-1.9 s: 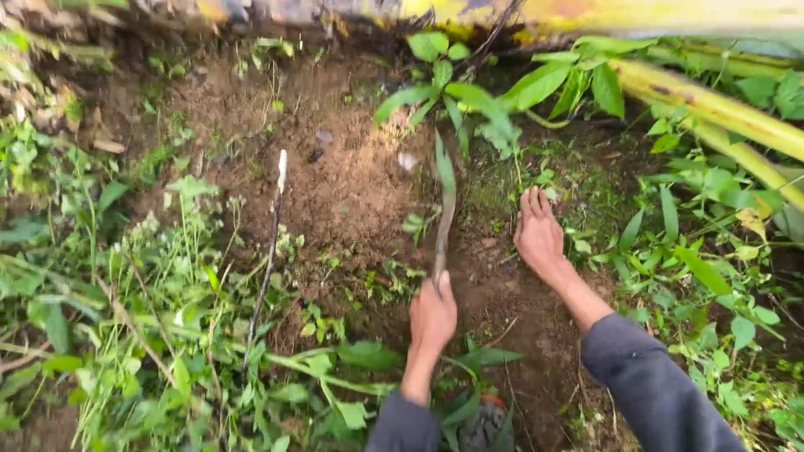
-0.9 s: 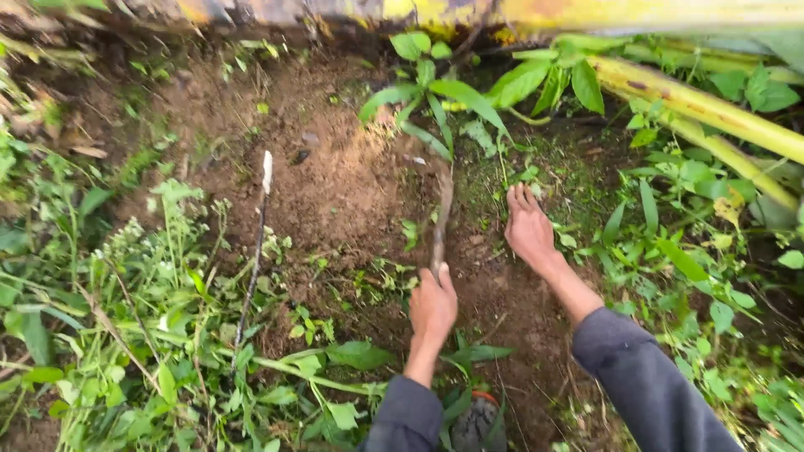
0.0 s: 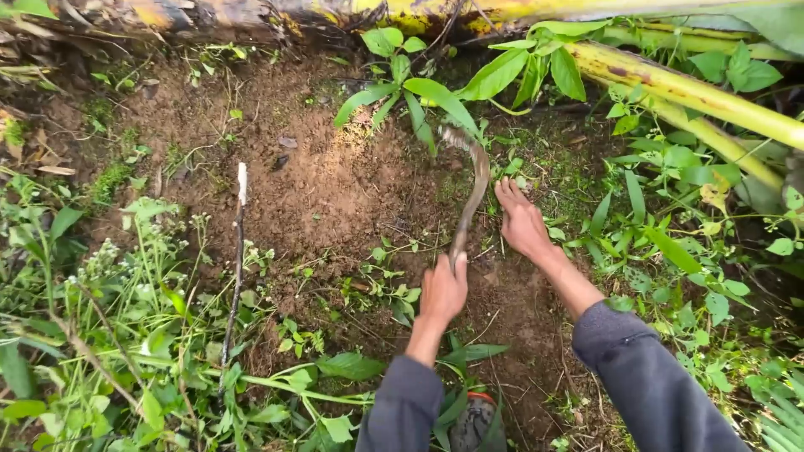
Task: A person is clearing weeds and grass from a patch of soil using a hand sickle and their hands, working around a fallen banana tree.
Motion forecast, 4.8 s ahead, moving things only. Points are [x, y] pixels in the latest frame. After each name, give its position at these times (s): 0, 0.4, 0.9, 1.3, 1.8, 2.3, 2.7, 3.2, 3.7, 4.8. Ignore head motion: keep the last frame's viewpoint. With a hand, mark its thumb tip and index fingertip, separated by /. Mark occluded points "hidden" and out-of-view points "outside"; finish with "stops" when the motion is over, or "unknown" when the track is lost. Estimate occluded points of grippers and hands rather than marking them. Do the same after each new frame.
hand sickle with wooden handle: [465, 223] [461, 227] [459, 237] [461, 243] [445, 302] [395, 335] [383, 293] [453, 223] [370, 289] [377, 254]
left hand: [472, 262]/[463, 275] [466, 265]/[457, 275] [459, 272]/[450, 282] [459, 284]/[459, 296] [445, 343]/[443, 352] [417, 382]/[421, 391] [420, 349]/[404, 355] [471, 276]/[453, 260] [416, 318]/[378, 311] [415, 292]/[374, 272]
right hand: [513, 215]/[494, 190] [516, 217]/[495, 188] [519, 214]/[496, 189] [526, 223]/[497, 188] [522, 219]/[496, 187] [460, 231]/[456, 206] [411, 286]/[388, 278] [468, 227]/[464, 219] [440, 277]/[438, 261] [415, 299]/[412, 277]

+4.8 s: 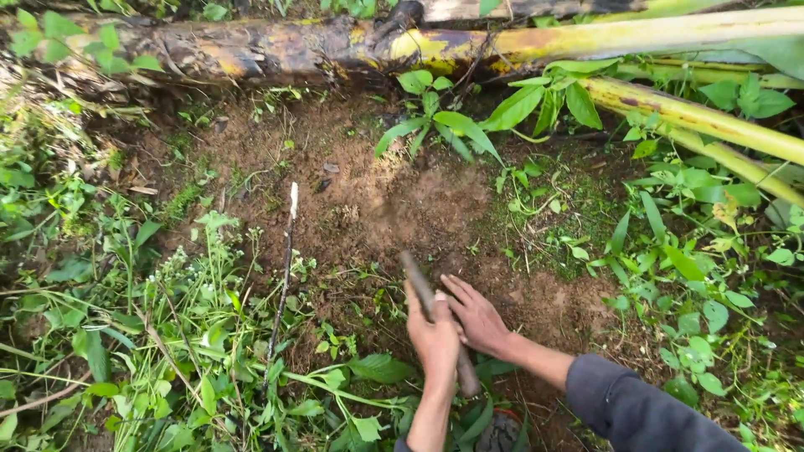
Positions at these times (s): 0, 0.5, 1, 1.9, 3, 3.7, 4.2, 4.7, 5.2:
hand sickle with wooden handle: [407, 260] [353, 247] [422, 298] [412, 328] [515, 293] [516, 248] [509, 267] [501, 257] [502, 298]
left hand: [441, 295]/[404, 277] [392, 261]/[360, 264] [451, 341]/[417, 323] [451, 365]/[418, 353] [508, 319]/[493, 325] [517, 270]/[503, 285] [503, 292]/[499, 307] [500, 290]/[497, 305] [498, 325]/[495, 341]
right hand: [441, 306]/[439, 285] [445, 310]/[438, 280] [448, 328]/[439, 315] [492, 261]/[488, 242] [581, 253]/[583, 241] stops

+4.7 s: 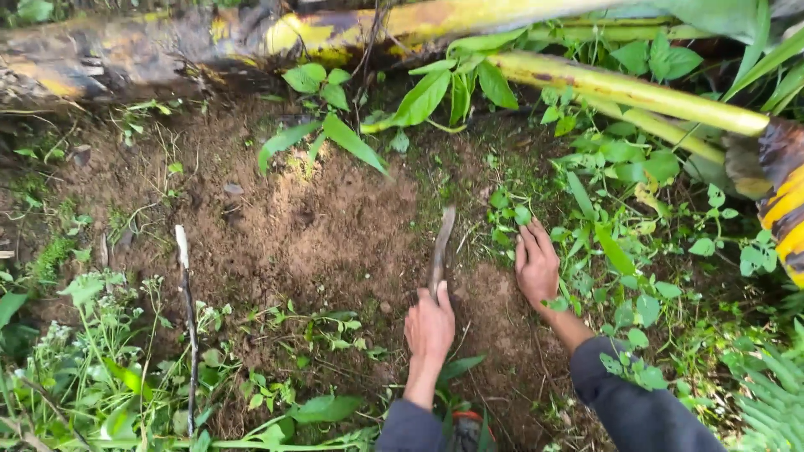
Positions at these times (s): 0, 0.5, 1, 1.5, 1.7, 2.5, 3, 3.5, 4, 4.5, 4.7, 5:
hand sickle with wooden handle: [438, 259] [445, 302] [437, 324] [432, 301] [433, 321] [432, 222] [403, 199] [401, 226] [390, 183] [382, 187] [390, 205] [410, 232]
left hand: [441, 296]/[441, 309] [444, 334]/[445, 348] [437, 352]/[437, 364] [433, 342]/[430, 354] [436, 358]/[436, 368] [431, 252]/[431, 268] [411, 230]/[413, 252] [411, 258]/[414, 275] [392, 206]/[395, 238] [384, 194]/[397, 228] [391, 203]/[399, 230] [421, 265]/[427, 288]

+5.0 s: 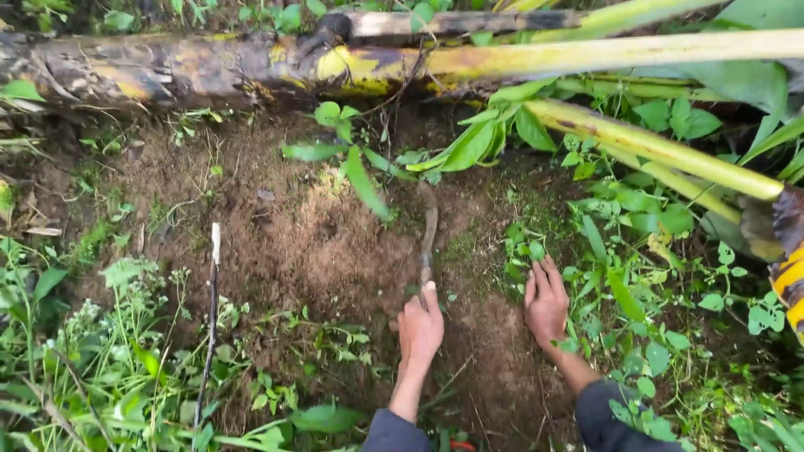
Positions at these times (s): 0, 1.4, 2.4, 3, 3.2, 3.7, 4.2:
hand sickle with wooden handle: [427, 257] [426, 253] [376, 206] [394, 286] [384, 255] [353, 216] [359, 241]
weed with long narrow leaves: [353, 163] [353, 163] [347, 216] [426, 279] [415, 283] [393, 236] [405, 250]
small broad-leaf weed sprig: [335, 118] [335, 118] [363, 141] [370, 155] stops
dark scrap of banana bark: [329, 151] [329, 151] [329, 151] [322, 226] [288, 230] stops
left hand: [435, 290]/[437, 313] [424, 279]/[428, 306] [383, 236]/[394, 259] [402, 313]/[410, 346] [391, 261]/[400, 294] [355, 223]/[372, 253] [369, 262]/[387, 289]

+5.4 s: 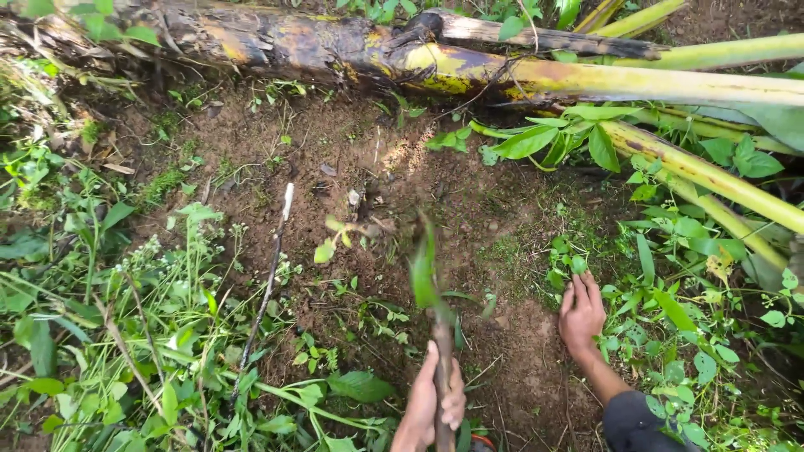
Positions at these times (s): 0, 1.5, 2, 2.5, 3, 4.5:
hand sickle with wooden handle: [442, 320] hidden [328, 213] [260, 350] [257, 353] [251, 362]
weed with long narrow leaves: [426, 270] hidden hidden [319, 348] stops
small broad-leaf weed sprig: [450, 139] [450, 139] [450, 139] [450, 139] [434, 146] hidden
dark scrap of banana bark: [356, 201] [356, 201] [358, 194] [342, 217] stops
right hand: [571, 287]/[575, 276] [402, 280]/[409, 269] [374, 318]/[373, 314] [415, 268]/[411, 263] [450, 127]/[455, 132] [457, 165]/[468, 168]

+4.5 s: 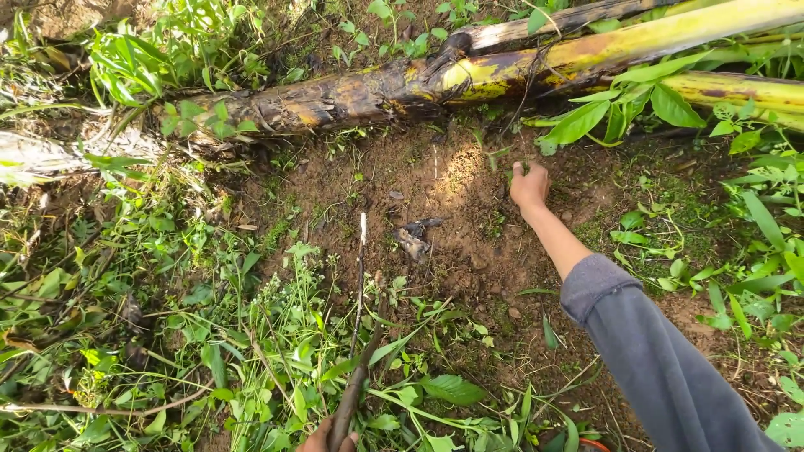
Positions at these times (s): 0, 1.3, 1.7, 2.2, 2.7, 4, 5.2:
hand sickle with wooden handle: [361, 370] [458, 212] [399, 296] [476, 199] [414, 284] [540, 175] [444, 294]
left hand: [358, 434]/[339, 417] [440, 229]/[449, 203] [374, 315]/[353, 331] [455, 211]/[463, 201] [382, 305]/[376, 308] [520, 200]/[521, 176] [414, 326]/[395, 336]
right hand: [517, 163]/[531, 163] outside/[440, 416] [498, 311]/[500, 308] [454, 348]/[459, 317] [536, 294]/[530, 293] [527, 324]/[520, 315] [546, 296]/[542, 291]

